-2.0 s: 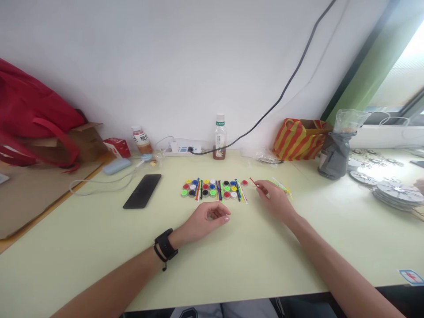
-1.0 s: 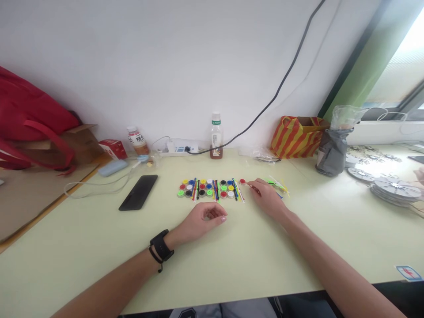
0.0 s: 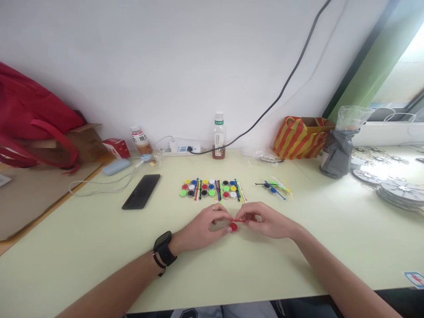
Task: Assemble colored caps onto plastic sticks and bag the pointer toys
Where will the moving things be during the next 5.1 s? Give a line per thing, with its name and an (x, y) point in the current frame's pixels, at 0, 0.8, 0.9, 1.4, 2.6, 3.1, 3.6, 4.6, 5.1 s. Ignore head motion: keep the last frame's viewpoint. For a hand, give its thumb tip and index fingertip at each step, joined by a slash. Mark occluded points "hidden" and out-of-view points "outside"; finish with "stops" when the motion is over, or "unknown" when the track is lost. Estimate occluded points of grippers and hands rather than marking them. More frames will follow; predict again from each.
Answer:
red plastic arrow stick: (238, 221) (225, 214) (225, 215) (222, 218) (230, 215) (231, 215) (230, 212) (245, 200) (261, 195)
red round cap: (233, 227) (226, 212) (226, 213) (227, 214) (228, 212) (229, 212) (227, 210) (243, 200) (268, 196)
left hand: (235, 230)/(238, 225) (232, 227)/(233, 212) (233, 226)/(235, 213) (231, 221)/(234, 216) (228, 215)/(227, 211) (228, 215)/(228, 211) (227, 214)/(226, 208) (230, 220)/(231, 210) (230, 220)/(230, 217)
right hand: (250, 225)/(239, 226) (237, 217)/(239, 216) (234, 218)/(238, 216) (233, 217)/(237, 216) (240, 211)/(233, 199) (234, 216)/(234, 215) (236, 215)/(245, 229) (245, 200)/(243, 201) (265, 196)/(267, 202)

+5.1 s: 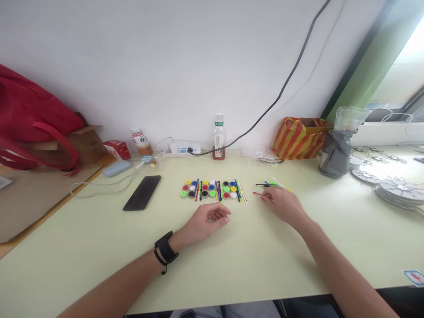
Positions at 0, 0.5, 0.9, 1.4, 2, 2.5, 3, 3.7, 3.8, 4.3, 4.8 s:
red plastic arrow stick: (262, 195) (266, 197) (269, 203) (275, 211) (285, 224) (244, 241) (240, 237) (232, 230) (231, 232) stops
red round cap: (268, 197) (265, 198) (270, 204) (276, 212) (287, 225) (243, 240) (238, 238) (231, 232) stops
black pointer toy: (266, 185) (266, 185) (263, 187) (262, 191) (268, 212) (224, 243) (222, 233) (215, 233) stops
blue pointer toy: (274, 192) (274, 193) (273, 193) (280, 203) (255, 217) (227, 233) (230, 232) (223, 230) stops
green pointer toy: (274, 184) (274, 184) (273, 188) (271, 193) (254, 211) (235, 233) (229, 225) (218, 219) stops
small clear plastic bag: hidden hidden hidden hidden hidden hidden hidden hidden hidden (257, 156) (265, 142)
left hand: (231, 220)/(231, 218) (231, 221)/(231, 221) (231, 221)/(231, 222) (231, 221)/(230, 223) (231, 221)/(231, 219) (236, 248)/(236, 204) (233, 247)/(238, 207) (231, 247)/(233, 199) (229, 243)/(235, 202) (230, 246)/(238, 211) (222, 213)/(222, 192)
right hand: (266, 197)/(267, 202) (270, 189)/(274, 178) (267, 194)/(261, 185) (272, 204)/(265, 187) (273, 221)/(261, 209) (235, 244)/(223, 222) (235, 248)/(230, 216) (236, 210)/(232, 201) (249, 184)/(247, 181) (262, 166)/(257, 160) (268, 144)/(272, 135)

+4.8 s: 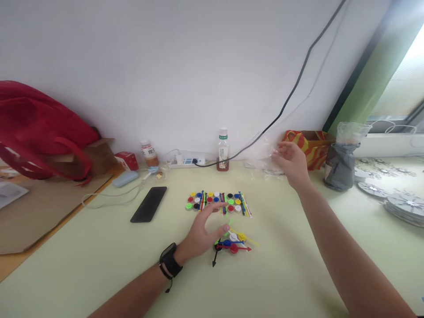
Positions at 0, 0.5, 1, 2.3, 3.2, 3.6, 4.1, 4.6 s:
green pointer toy: (225, 235) (225, 235) (225, 235) (225, 235) (225, 235) (225, 235) (225, 231) (225, 215)
small clear plastic bag: (268, 155) (230, 205) (230, 184) (223, 191) (229, 182) (224, 176) (214, 177) (209, 178)
left hand: (228, 226)/(227, 205) (225, 216)/(224, 213) (222, 200)/(223, 194) (221, 185)/(231, 187) (233, 196)/(240, 164) (216, 191)/(219, 163) (214, 192)/(213, 171) (214, 195)/(216, 172)
right hand: (272, 157)/(275, 149) (237, 203)/(240, 199) (241, 174)/(242, 174) unknown

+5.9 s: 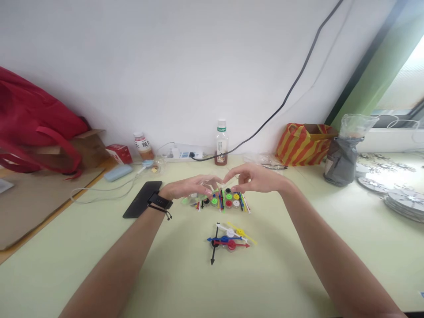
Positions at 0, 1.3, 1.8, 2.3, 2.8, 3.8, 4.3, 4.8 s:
green pointer toy: (195, 196) (196, 192) (195, 195) (209, 192) (209, 194) (220, 199) (221, 173) (217, 177)
white pointer toy: (230, 232) (228, 214) (235, 166) (242, 166) (226, 186) (225, 187) (217, 180) (211, 174)
small clear plastic bag: (207, 192) (206, 186) (209, 185) (219, 188) (221, 189) (227, 185) (228, 162) (221, 165)
left hand: (213, 196)/(227, 186) (208, 185)/(219, 177) (212, 188)/(225, 181) (219, 203)/(234, 186) (221, 210)/(230, 190) (219, 173)/(238, 188) (231, 176)/(230, 167) (227, 183)/(227, 173)
right hand: (233, 192)/(225, 186) (229, 202)/(230, 205) (251, 165)/(248, 165) (256, 160)/(252, 161) (241, 175)/(237, 176) (244, 161)/(240, 164) (245, 221)/(238, 215) (244, 233)/(240, 230)

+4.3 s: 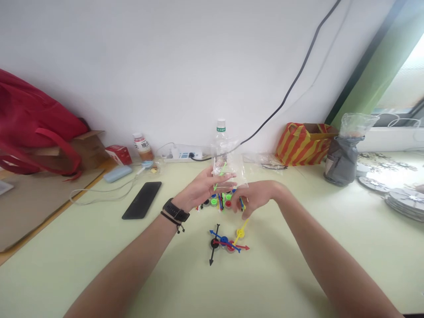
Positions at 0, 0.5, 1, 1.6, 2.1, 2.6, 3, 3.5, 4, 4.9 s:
green pointer toy: (221, 173) (217, 177) (216, 184) (227, 197) (220, 184) (220, 182) (239, 183) (233, 176) (228, 188) hidden
white pointer toy: (217, 180) (210, 175) (212, 181) (216, 188) (216, 183) (214, 180) (217, 181) (219, 182) (222, 184) (227, 190)
yellow pointer toy: (240, 233) (237, 230) (236, 204) (246, 170) (242, 174) (230, 185) (246, 189) (240, 179) (236, 193) hidden
small clear plastic bag: (227, 163) (220, 165) (221, 174) (230, 182) (229, 177) (229, 174) (237, 178) (235, 170) (233, 179) (230, 190)
left hand: (230, 176)/(229, 167) (227, 183)/(227, 173) (225, 196)/(224, 185) (230, 204)/(223, 199) (228, 195)/(219, 191) (230, 193)/(232, 181) (230, 200)/(234, 176) (232, 201)/(238, 176) (235, 201)/(238, 183) (235, 199)/(225, 196)
right hand: (245, 221)/(238, 215) (244, 234)/(240, 230) (243, 204)/(238, 209) (244, 162)/(252, 162) (251, 168)/(252, 165) (239, 168)/(237, 160) (247, 171)/(245, 174) (247, 169)/(242, 173) (242, 170)/(242, 173) (232, 191)/(233, 196)

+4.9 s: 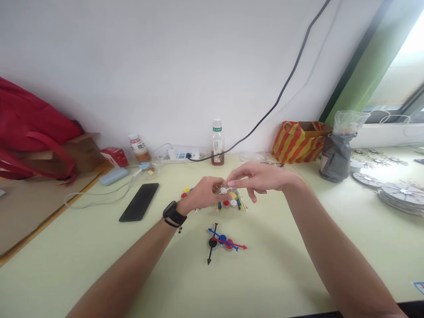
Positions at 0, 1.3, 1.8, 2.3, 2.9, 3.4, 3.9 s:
green pointer toy: hidden (223, 188) (223, 190) (224, 191) (225, 193) (212, 180) (212, 182)
white pointer toy: (224, 190) (228, 177) (220, 183) hidden hidden (209, 177) (209, 177)
yellow pointer toy: hidden (229, 190) (231, 193) (233, 195) (233, 194) (219, 180) (219, 182)
small clear plastic bag: (227, 189) (229, 182) (229, 182) (230, 192) (229, 187) (216, 171) (216, 171)
left hand: (232, 198)/(223, 195) (233, 198)/(227, 193) (231, 200)/(229, 192) (236, 204)/(237, 199) (234, 206)/(232, 199) (224, 189)/(224, 184) (223, 189)/(223, 181)
right hand: (228, 191)/(230, 196) (235, 164)/(240, 177) (240, 171)/(242, 176) (233, 185)/(235, 185) (236, 176)/(238, 178) (220, 220)/(213, 224) (226, 234)/(220, 235)

